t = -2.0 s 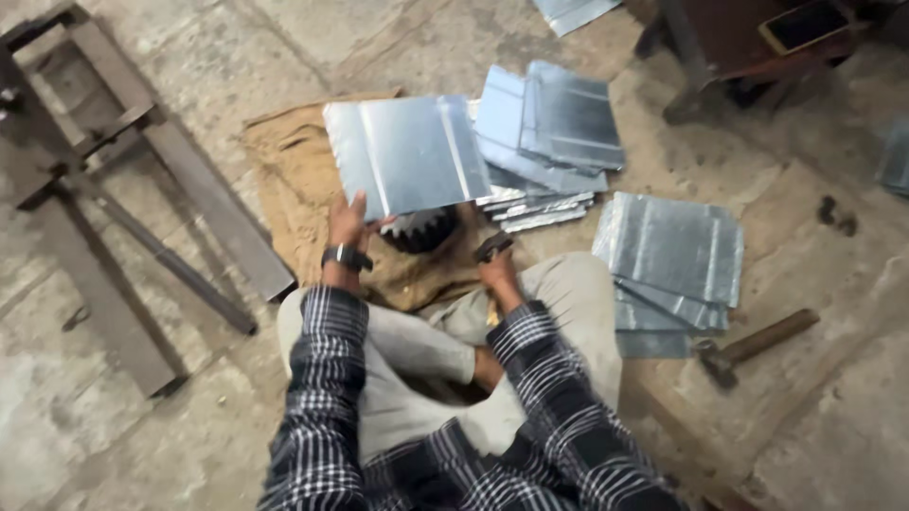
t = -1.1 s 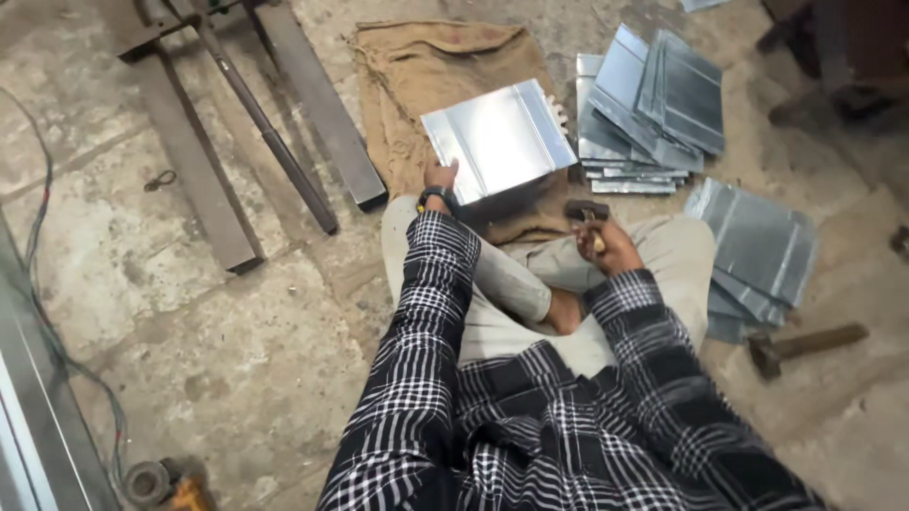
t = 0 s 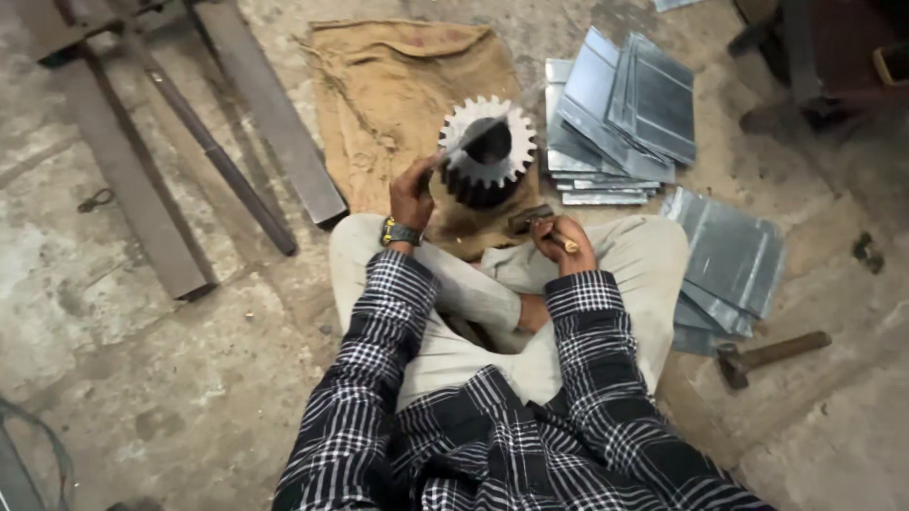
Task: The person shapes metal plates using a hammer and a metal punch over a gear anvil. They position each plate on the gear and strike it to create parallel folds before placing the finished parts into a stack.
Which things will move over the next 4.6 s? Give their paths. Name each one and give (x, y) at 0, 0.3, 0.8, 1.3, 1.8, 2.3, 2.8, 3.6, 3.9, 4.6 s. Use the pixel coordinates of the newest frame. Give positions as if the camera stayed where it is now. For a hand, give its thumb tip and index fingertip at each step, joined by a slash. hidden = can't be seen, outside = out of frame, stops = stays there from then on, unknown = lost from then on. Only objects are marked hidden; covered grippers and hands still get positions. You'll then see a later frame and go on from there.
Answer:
ribbed galvanized metal plate: (473, 135) (490, 165) (472, 170) (456, 173) (455, 177) (456, 182) (455, 179) (455, 182) (458, 180) (457, 169)
wooden-handled hammer: (545, 229) (594, 181) (538, 147) (540, 136) (539, 115) (545, 122) (541, 117) (539, 116) (576, 101) (539, 140)
left hand: (430, 169)/(438, 153) (451, 200)/(457, 189) (443, 176)/(426, 160) (470, 173)/(441, 128) (492, 207)/(473, 139) (494, 213)/(477, 141) (492, 208)/(474, 139) (492, 210)/(474, 140) (496, 208)/(478, 138) (492, 200)/(478, 129)
right hand: (536, 209)/(529, 209) (578, 177)/(589, 161) (539, 164)/(540, 176) (539, 150)/(545, 154) (541, 139)/(551, 114) (547, 146)/(555, 116) (544, 143)/(552, 112) (537, 152)/(550, 113) (570, 147)/(583, 116) (546, 170)/(546, 136)

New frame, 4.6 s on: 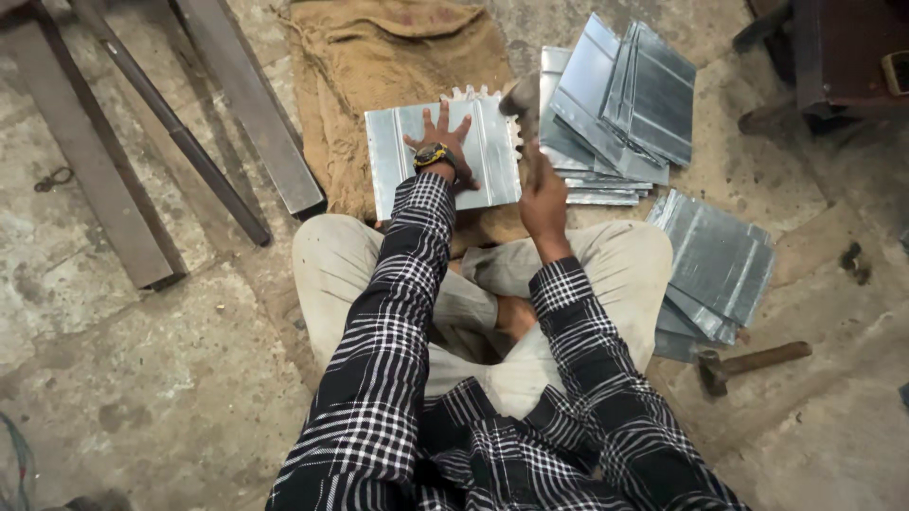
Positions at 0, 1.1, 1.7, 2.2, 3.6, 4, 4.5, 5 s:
ribbed galvanized metal plate: (443, 156) (441, 154) (442, 153) (441, 142) (438, 134) (437, 130) (436, 125) (434, 122)
wooden-handled hammer: (528, 132) (539, 127) (524, 153) (527, 149) (576, 127) (549, 138) (534, 148) (532, 150)
left hand: (479, 191)/(468, 115) (478, 196)/(482, 137) (479, 198)/(482, 135) (476, 190)/(482, 126) (477, 176)/(476, 121) (479, 175)/(476, 116) (479, 142)/(475, 108) (474, 160)/(474, 109)
right hand: (534, 165)/(536, 128) (538, 167)/(544, 140) (531, 173)/(538, 146) (534, 170)/(539, 145) (562, 178)/(575, 162) (545, 178)/(556, 159) (537, 177)/(545, 157) (532, 173)/(543, 156)

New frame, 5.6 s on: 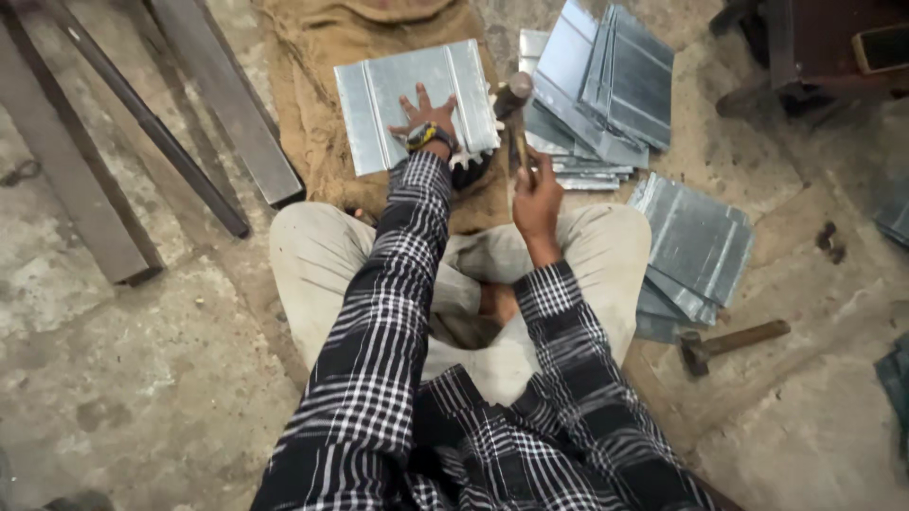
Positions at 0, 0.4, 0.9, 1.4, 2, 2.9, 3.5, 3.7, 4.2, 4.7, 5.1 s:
ribbed galvanized metal plate: (416, 108) (417, 107) (415, 99) (415, 97) (414, 93) (409, 87) (411, 97) (412, 99) (423, 126) (418, 124) (418, 120)
wooden-handled hammer: (518, 131) (587, 102) (529, 113) (532, 118) (535, 115) (511, 131) (522, 118) (511, 134) (507, 133) (526, 115) (512, 128)
left hand: (455, 137)/(455, 91) (468, 158)/(451, 104) (470, 153)/(454, 99) (468, 148)/(453, 92) (468, 142)/(450, 87) (467, 136)/(448, 83) (465, 142)/(453, 99) (464, 144)/(454, 101) (474, 165)/(462, 131) (401, 153)/(338, 121) (399, 149)/(340, 120)
right hand: (520, 165)/(525, 144) (571, 160)/(590, 140) (532, 165)/(541, 140) (533, 166)/(541, 145) (535, 170)/(542, 149) (511, 170)/(516, 152) (521, 163)/(527, 145) (513, 166)/(520, 149) (509, 157)/(516, 143) (526, 163)/(531, 150) (514, 163)/(520, 150)

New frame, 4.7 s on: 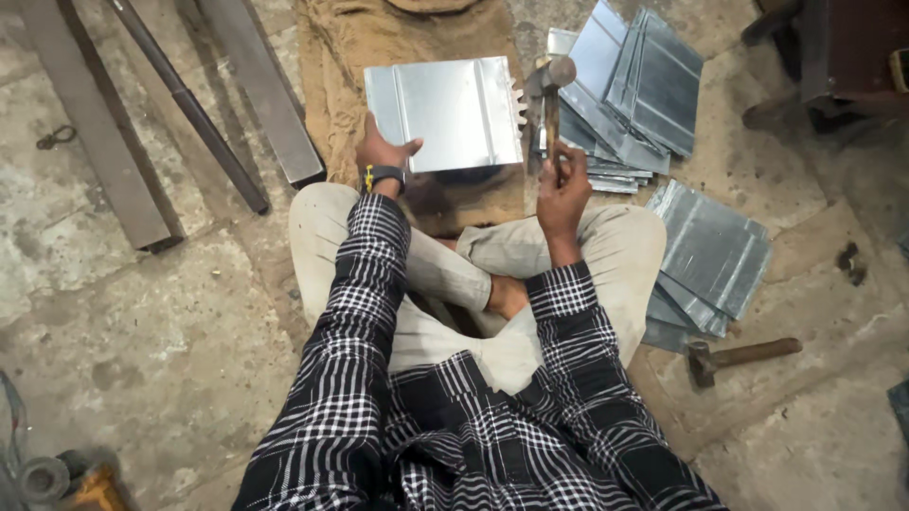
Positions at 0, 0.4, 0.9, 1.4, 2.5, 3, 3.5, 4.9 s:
ribbed galvanized metal plate: (443, 115) (443, 111) (441, 111) (442, 112) (442, 142) (443, 142) (442, 144) (448, 159)
wooden-handled hammer: (551, 112) (536, 124) (537, 120) (536, 126) (535, 126) (534, 131) (552, 98) (536, 130)
left hand: (424, 143)/(364, 107) (422, 139)/(367, 107) (420, 140)/(364, 105) (422, 140)/(365, 109) (420, 170)/(364, 136) (421, 170)/(366, 136) (420, 176)/(365, 140) (422, 190)/(370, 152)
right hand: (547, 160)/(554, 147) (536, 160)/(543, 146) (534, 163)/(542, 149) (533, 162)/(540, 147) (532, 164)/(538, 152) (528, 168)/(536, 156) (544, 150)/(552, 137) (534, 150)/(545, 137)

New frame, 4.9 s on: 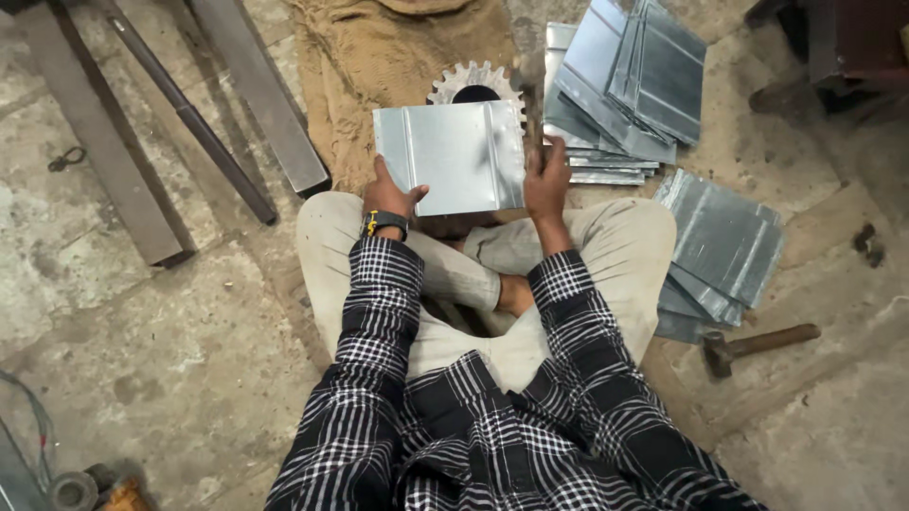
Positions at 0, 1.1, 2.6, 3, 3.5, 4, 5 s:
ribbed galvanized metal plate: (450, 158) (452, 156) (458, 137) (474, 154) (465, 163) (475, 158) (479, 153)
wooden-handled hammer: (537, 125) (533, 107) (574, 133) (569, 127) (530, 134) (549, 122) (595, 55)
left hand: (426, 191)/(372, 155) (428, 187)/(375, 152) (421, 147)/(412, 153) (427, 152)/(414, 150) (443, 164)/(410, 160) (495, 186)/(492, 125) (494, 181)/(493, 121)
right hand: (536, 146)/(547, 132) (536, 140)/(541, 122) (566, 154)/(580, 143) (558, 160)/(572, 141) (527, 144)/(521, 161) (540, 136)/(543, 153) (592, 104)/(574, 133)

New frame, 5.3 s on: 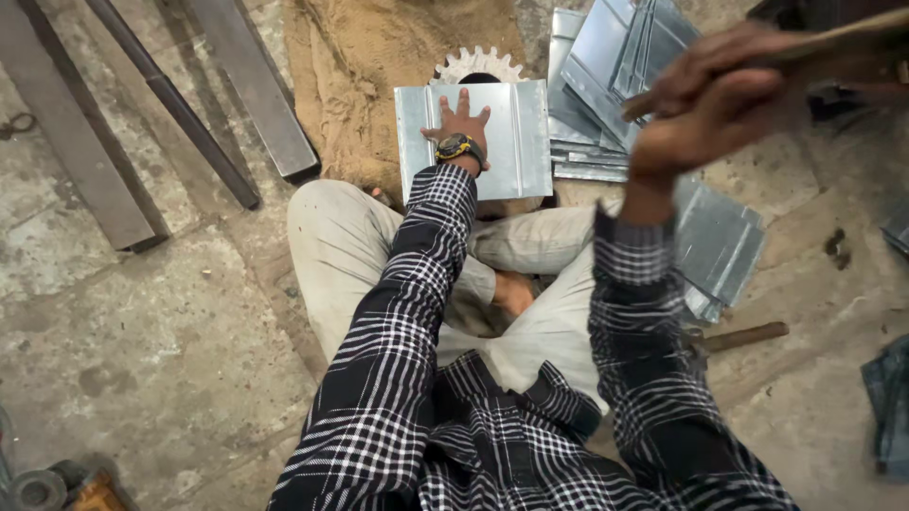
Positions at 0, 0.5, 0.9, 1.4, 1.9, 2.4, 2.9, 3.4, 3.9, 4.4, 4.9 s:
ribbed galvanized metal plate: (473, 141) (474, 138) (471, 139) (472, 138) (469, 127) (470, 127) (470, 125) (468, 121) (466, 120) (469, 116) (468, 108)
wooden-handled hammer: (802, 54) (627, 42) (591, 84) (771, 66) (608, 55) (546, 99) (844, 104) (662, 53) (545, 102) (652, 99) (724, 73)
left hand: (487, 175)/(489, 109) (486, 126)/(489, 100) (482, 149)/(488, 101) (480, 119)/(490, 98) (482, 131)/(485, 89) (477, 111)/(487, 90) (479, 108)/(486, 89) (481, 100)/(485, 82) (484, 99)/(484, 77) (479, 98)/(484, 73) (479, 94)/(481, 63)
right hand: (738, 89)/(693, 71) (607, 92)/(595, 110) (574, 103)/(564, 114) (721, 88)/(681, 104) (591, 106)/(588, 123) (552, 109)/(550, 123) (760, 136)/(719, 105) (638, 93)/(613, 112) (537, 129)/(541, 143) (617, 127)/(587, 132) (681, 114)/(657, 129)

